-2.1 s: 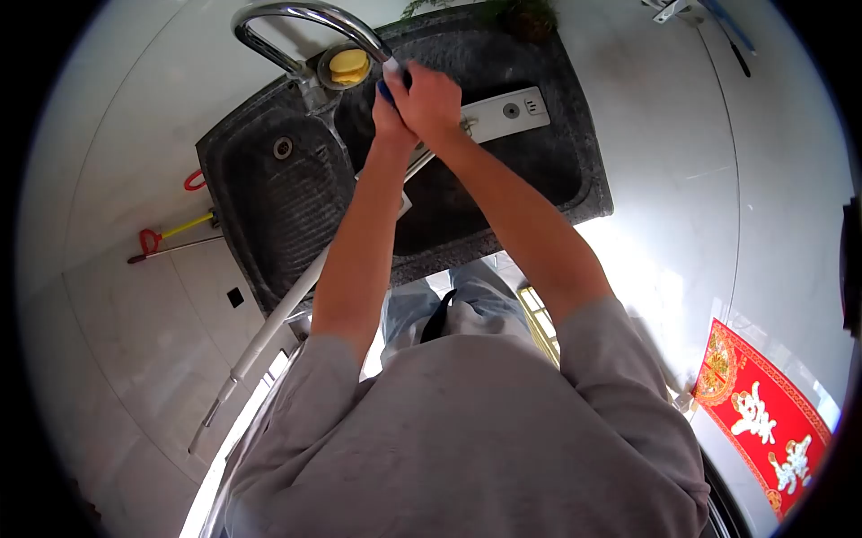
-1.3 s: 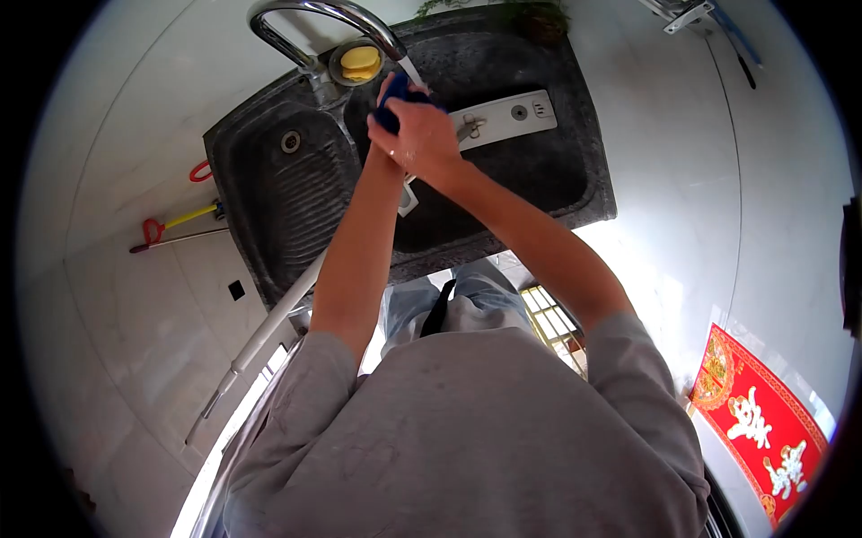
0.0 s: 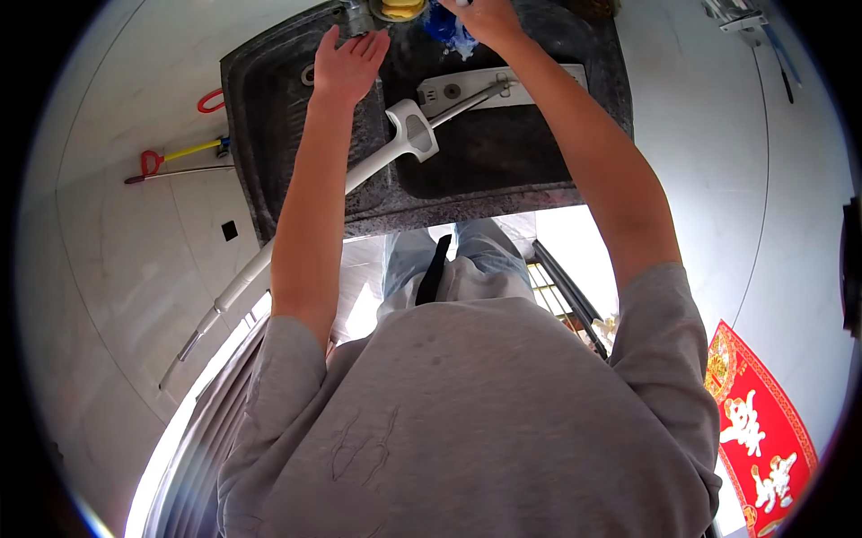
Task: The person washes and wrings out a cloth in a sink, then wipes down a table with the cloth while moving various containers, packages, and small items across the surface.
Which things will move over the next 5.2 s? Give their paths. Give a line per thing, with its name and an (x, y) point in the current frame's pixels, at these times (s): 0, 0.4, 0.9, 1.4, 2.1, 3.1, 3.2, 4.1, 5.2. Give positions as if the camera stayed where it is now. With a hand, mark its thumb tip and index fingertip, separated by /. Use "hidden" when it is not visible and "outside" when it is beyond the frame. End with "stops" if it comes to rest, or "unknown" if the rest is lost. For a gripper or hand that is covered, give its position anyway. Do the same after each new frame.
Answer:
blue cloth: (446, 27) (458, 23) (443, 29) (476, 84) (498, 109) (500, 127) (502, 135) (494, 148) (509, 156)
left hand: (335, 30)/(364, 31) (327, 27)/(363, 32) (340, 10)/(371, 14) (441, 55)/(465, 59) (450, 73)/(460, 87) (458, 102)/(459, 96) (459, 104)/(465, 102) (433, 109)/(461, 120) (475, 146)/(477, 142)
right hand: (439, 5)/(457, 15) outside outside (479, 83)/(480, 82) (544, 107)/(528, 111) (553, 109)/(539, 115) (556, 113)/(540, 122) (539, 128)/(524, 138) (515, 154)/(530, 147)

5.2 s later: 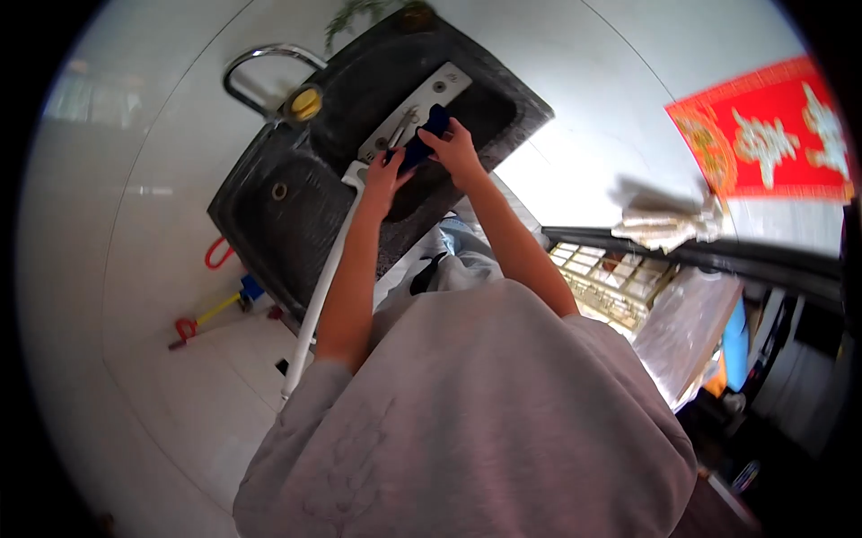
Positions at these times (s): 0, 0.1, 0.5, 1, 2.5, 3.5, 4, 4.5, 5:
blue cloth: (423, 140) (432, 152) (477, 243) (539, 397) (649, 504) (717, 469) (740, 445) (764, 411) (783, 376)
left hand: (399, 150)/(402, 150) (385, 143)/(376, 132) (386, 150)/(388, 151) (535, 392)/(528, 385) (662, 502)/(662, 500) (722, 466)/(721, 464) (746, 441)/(747, 439) (767, 408)/(768, 405) (786, 374)/(787, 371)
right hand: (418, 130)/(430, 124) (433, 142)/(444, 136) (478, 241)/(487, 229) (549, 404)/(551, 394) (643, 503)/(643, 501) (718, 468)/(718, 465) (740, 444)/(740, 443) (763, 411)/(762, 412) (781, 379)/(781, 378)

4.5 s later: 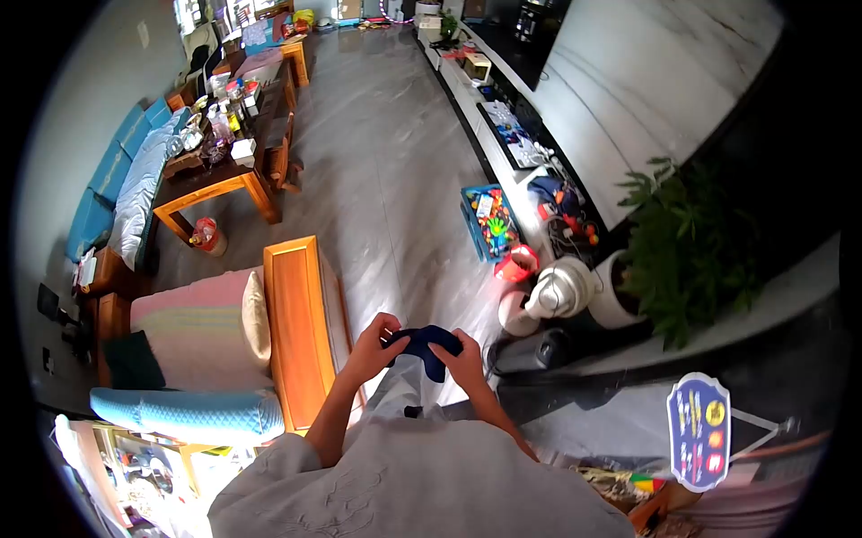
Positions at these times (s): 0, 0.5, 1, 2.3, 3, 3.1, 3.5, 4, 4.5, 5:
blue cloth: (427, 346) (401, 198) (361, 124) (212, 135) (142, 177) (136, 177) (135, 180) (145, 184) (153, 197) (162, 192)
left hand: (407, 339)/(399, 328) (382, 191)/(374, 188) (345, 133)/(342, 132) (205, 148)/(203, 151) (133, 192)/(130, 192) (127, 189)/(125, 190) (122, 183)/(120, 183) (141, 183)/(143, 179) (149, 193)/(151, 192) (158, 200)/(161, 192)
right hand: (430, 344)/(441, 345) (418, 205)/(424, 200) (380, 120)/(378, 115) (217, 124)/(218, 124) (148, 165)/(150, 162) (143, 166)/(145, 162) (142, 174)/(144, 178) (151, 184)/(151, 187) (158, 198)/(158, 201) (159, 197)/(162, 192)

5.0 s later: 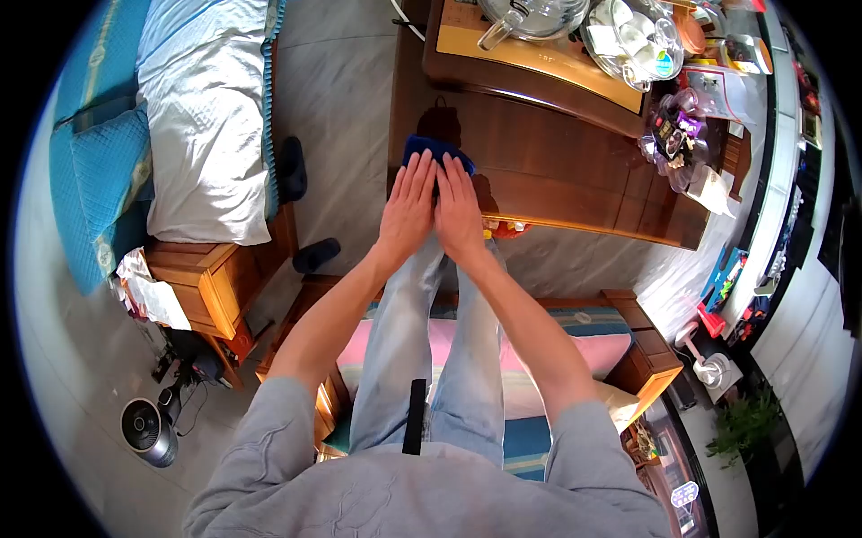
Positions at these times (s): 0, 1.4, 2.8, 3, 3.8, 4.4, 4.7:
blue cloth: (436, 159) (536, 182) (496, 161) (518, 163) (580, 194) (654, 125) (642, 200)
purple flower-shaped snack dish: (676, 137) (676, 137) (676, 137) (676, 137) (673, 190) (679, 256) (697, 254)
left hand: (432, 198)/(433, 161) (526, 221)/(530, 187) (493, 201)/(495, 168) (528, 175)/(517, 148) (593, 224)/(605, 202) (663, 145)/(671, 117) (662, 215)/(659, 199)
right hand: (438, 194)/(438, 164) (533, 222)/(541, 188) (497, 198)/(503, 168) (619, 184)/(617, 173) (670, 236)/(670, 215) (672, 300)/(673, 278) (693, 293)/(691, 271)

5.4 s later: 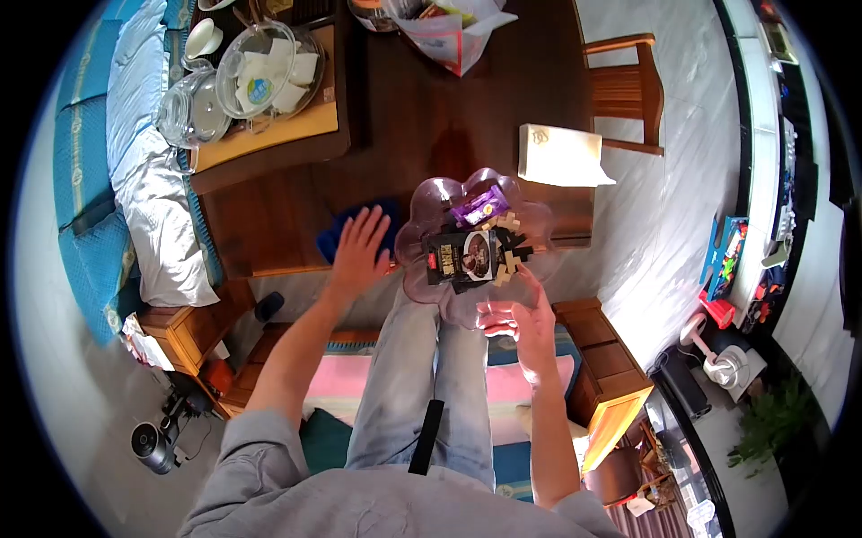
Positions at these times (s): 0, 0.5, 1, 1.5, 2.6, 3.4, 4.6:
blue cloth: (358, 233) (399, 133) (425, 233) hidden (529, 226) (498, 237) (528, 228)
purple flower-shaped snack dish: (474, 246) (448, 188) (400, 115) stops
white tissue pack: (560, 156) (560, 156) (560, 156) (560, 156) (631, 264) (630, 233) (378, 227)
left hand: (378, 243)/(377, 209) (442, 155)/(440, 113) (452, 259)/(466, 226) unknown
right hand: (513, 302)/(519, 268) (494, 246)/(501, 215) (442, 156)/(447, 133) (530, 166)/(546, 115) (619, 288)/(638, 263) (619, 259)/(636, 232) (452, 242)/(442, 211)

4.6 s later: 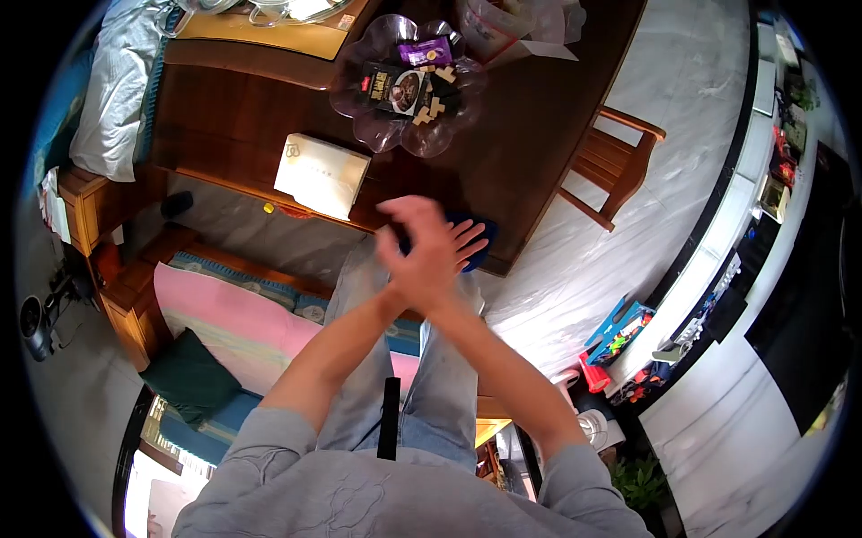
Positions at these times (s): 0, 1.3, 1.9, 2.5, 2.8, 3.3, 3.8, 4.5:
blue cloth: (461, 239) (560, 107) (451, 42) (500, 154) (482, 193) (461, 213) (496, 192) (499, 185)
translucent plastic box with red trim: (516, 27) (688, 185) (671, 169) (615, 92) (543, 67) (537, 104) (547, 99) (547, 99)
left hand: (467, 261)/(485, 236) (583, 114)/(589, 87) (500, 39)/(462, 23) (556, 190)/(543, 166) (523, 230)/(521, 199) (514, 235)/(513, 206) (525, 218)/(520, 186) (554, 196)/(524, 174)
right hand: (391, 228)/(398, 194) (673, 209)/(694, 203) (659, 206)/(682, 195) (601, 139)/(626, 102) (528, 104)/(556, 69) (518, 145)/(558, 111) (600, 214)/(610, 191) (607, 199)/(599, 192)

